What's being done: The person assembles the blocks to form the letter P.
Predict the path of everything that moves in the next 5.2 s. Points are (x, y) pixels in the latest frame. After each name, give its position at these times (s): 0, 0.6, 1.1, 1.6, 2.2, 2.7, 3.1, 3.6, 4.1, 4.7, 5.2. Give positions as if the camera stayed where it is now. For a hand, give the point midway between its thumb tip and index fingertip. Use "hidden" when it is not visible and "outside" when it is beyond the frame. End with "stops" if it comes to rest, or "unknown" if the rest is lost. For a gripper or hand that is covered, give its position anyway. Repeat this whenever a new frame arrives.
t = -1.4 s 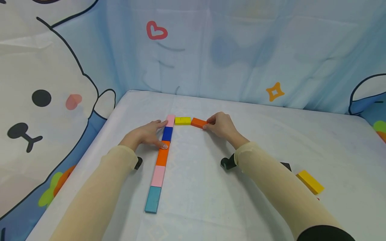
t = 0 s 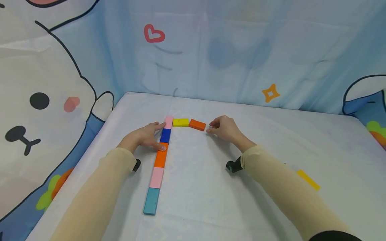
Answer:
dark brown block: (285, 171) (285, 171) (285, 171) (285, 171) (285, 171) (285, 171) (289, 176) (288, 172) (284, 163) (273, 151) (255, 145)
right hand: (219, 128) (233, 133) (250, 141) (265, 150) (283, 163) (292, 171) (294, 173) (293, 170) (289, 160) (279, 150) (263, 143)

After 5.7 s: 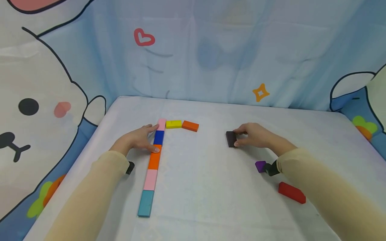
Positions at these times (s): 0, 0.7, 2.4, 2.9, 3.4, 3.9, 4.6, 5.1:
dark brown block: (232, 139) (217, 135) (204, 134) stops
right hand: (243, 137) (229, 134) (217, 131) stops

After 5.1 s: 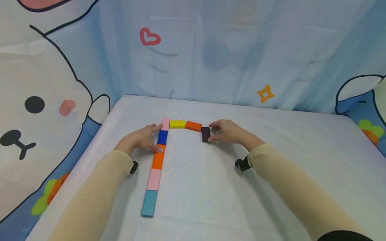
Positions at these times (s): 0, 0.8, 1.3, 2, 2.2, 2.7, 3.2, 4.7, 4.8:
small purple block: hidden (265, 168) (265, 168) (265, 168) (266, 169) (264, 169) (244, 160) (193, 147) (191, 147)
right hand: (220, 132) (240, 141) (255, 153) (271, 166) (275, 169) (276, 168) (257, 160) (207, 147) (204, 147)

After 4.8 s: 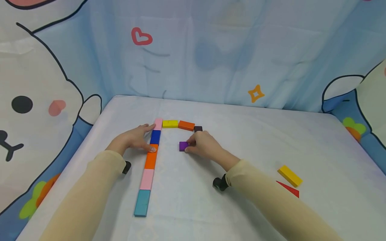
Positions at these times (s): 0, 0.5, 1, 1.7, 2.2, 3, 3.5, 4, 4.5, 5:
small purple block: (184, 146) (177, 145) (168, 145) (163, 145) stops
right hand: (197, 146) (190, 146) (181, 145) (177, 145) (177, 145) (177, 145) (177, 145) (180, 146) (205, 154) (235, 162)

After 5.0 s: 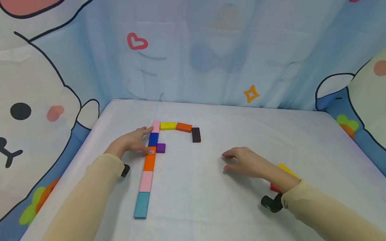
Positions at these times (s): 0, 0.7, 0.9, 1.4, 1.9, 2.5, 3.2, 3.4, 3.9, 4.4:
red block: (274, 188) (274, 188) (274, 188) (274, 188) (274, 188) (286, 189) (265, 182) (254, 176) (230, 162) (216, 156)
right hand: (232, 161) (267, 178) (274, 181) (286, 187) (298, 191) (301, 191) (279, 183) (268, 177) (246, 162) (232, 156)

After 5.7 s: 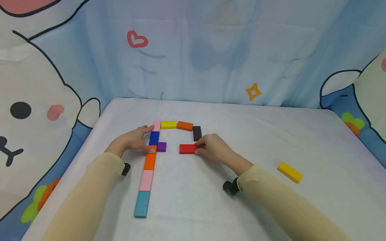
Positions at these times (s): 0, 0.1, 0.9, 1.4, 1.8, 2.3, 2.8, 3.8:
red block: (189, 149) (187, 149) (178, 147) (177, 148) stops
right hand: (206, 148) (205, 148) (196, 146) stops

